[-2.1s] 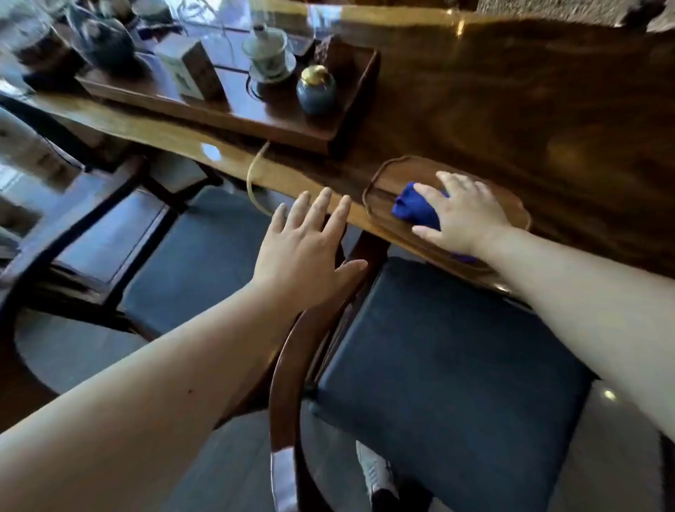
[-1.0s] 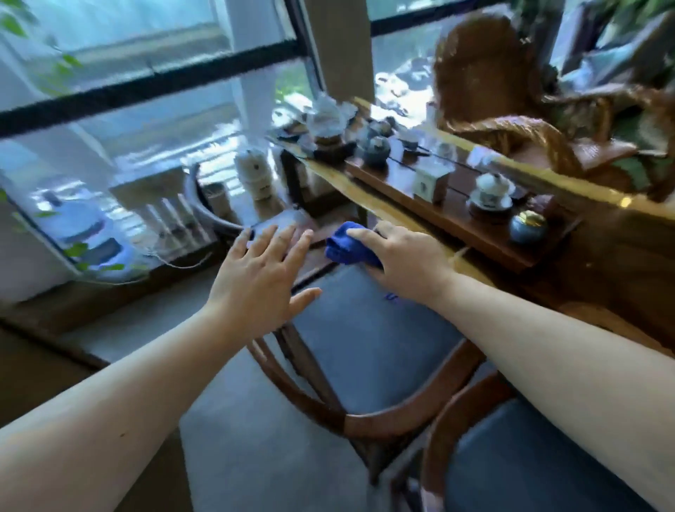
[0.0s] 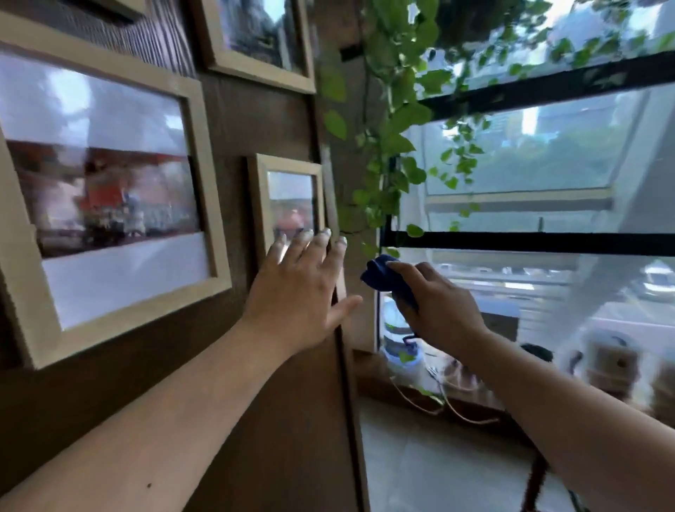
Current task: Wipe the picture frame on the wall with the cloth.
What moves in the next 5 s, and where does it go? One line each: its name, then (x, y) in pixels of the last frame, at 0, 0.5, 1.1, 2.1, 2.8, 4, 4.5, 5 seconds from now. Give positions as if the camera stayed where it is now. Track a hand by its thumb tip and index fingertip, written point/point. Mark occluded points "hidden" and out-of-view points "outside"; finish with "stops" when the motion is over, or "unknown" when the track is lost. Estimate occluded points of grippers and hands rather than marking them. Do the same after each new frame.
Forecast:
blue cloth: (385, 276) (301, 177) (309, 192) (287, 226) (316, 257) (315, 214) outside outside
left hand: (360, 292)/(340, 233) (293, 209)/(278, 134) (283, 218)/(278, 141) (281, 224)/(278, 144) (281, 225)/(277, 145) (285, 192)/(275, 120) outside unknown
right hand: (395, 296)/(390, 265) (304, 196)/(304, 165) (315, 216)/(307, 187) (292, 251)/(283, 213) (321, 276)/(315, 250) (324, 233)/(312, 204) (180, 8)/outside outside

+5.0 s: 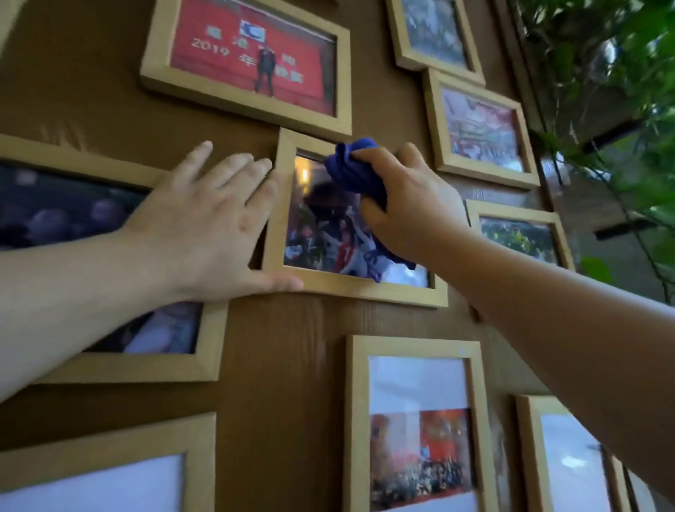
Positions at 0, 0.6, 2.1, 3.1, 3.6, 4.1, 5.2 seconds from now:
blue cloth: (356, 173) (335, 192) (353, 266) (330, 237) (304, 250) (185, 227) (16, 222)
left hand: (298, 275)/(271, 179) (313, 276)/(283, 176) (317, 280)/(282, 178) (243, 293)/(236, 162) unknown
right hand: (361, 196)/(360, 147) (343, 215)/(337, 171) (345, 270)/(320, 254) (333, 259)/(324, 211) (300, 278)/(301, 224) (178, 256)/(182, 185) (19, 244)/(22, 175)

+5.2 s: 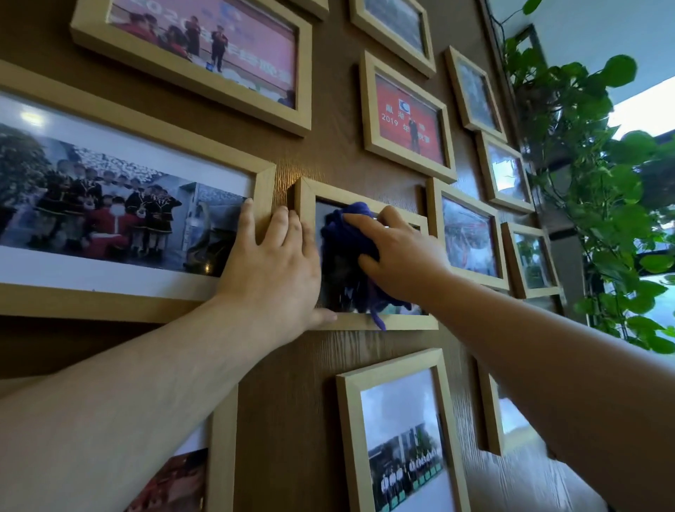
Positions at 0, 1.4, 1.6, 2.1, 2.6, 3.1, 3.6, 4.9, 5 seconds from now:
blue cloth: (348, 241) (344, 284) (391, 286) (354, 308) (411, 309) (433, 345) (385, 436) (410, 462) (392, 500)
left hand: (342, 305)/(306, 209) (346, 308)/(307, 212) (342, 309)/(305, 211) (347, 324)/(307, 212) (344, 323)/(305, 213) (367, 376)/(327, 256) (384, 481)/(358, 370) (372, 471)/(355, 363) (373, 471)/(356, 363)
right hand: (358, 254)/(348, 212) (353, 293)/(337, 250) (396, 294)/(391, 262) (348, 311)/(326, 293) (411, 313)/(396, 303) (438, 360)/(427, 321) (384, 460)/(377, 403) (410, 492)/(401, 425) outside/(374, 464)

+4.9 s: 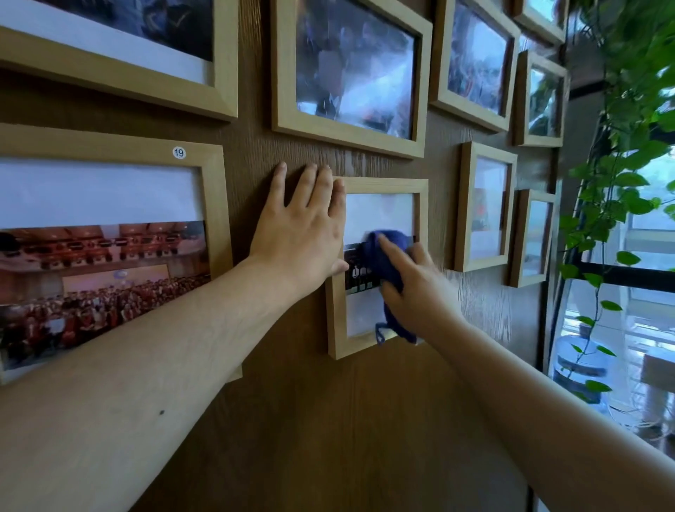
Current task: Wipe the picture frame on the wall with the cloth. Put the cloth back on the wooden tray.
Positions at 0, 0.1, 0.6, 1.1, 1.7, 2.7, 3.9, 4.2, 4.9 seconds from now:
blue cloth: (384, 261) (366, 282) (366, 302) (397, 328) (394, 331) (529, 305) hidden hidden hidden
left hand: (351, 261)/(339, 172) (352, 261)/(340, 171) (351, 262)/(339, 173) (352, 262)/(338, 173) (349, 261)/(339, 174) (503, 339)/(488, 285) unknown
right hand: (381, 280)/(379, 234) (369, 304)/(353, 258) (370, 325)/(354, 278) (396, 336)/(391, 316) (396, 332)/(380, 310) (540, 325)/(526, 291) unknown

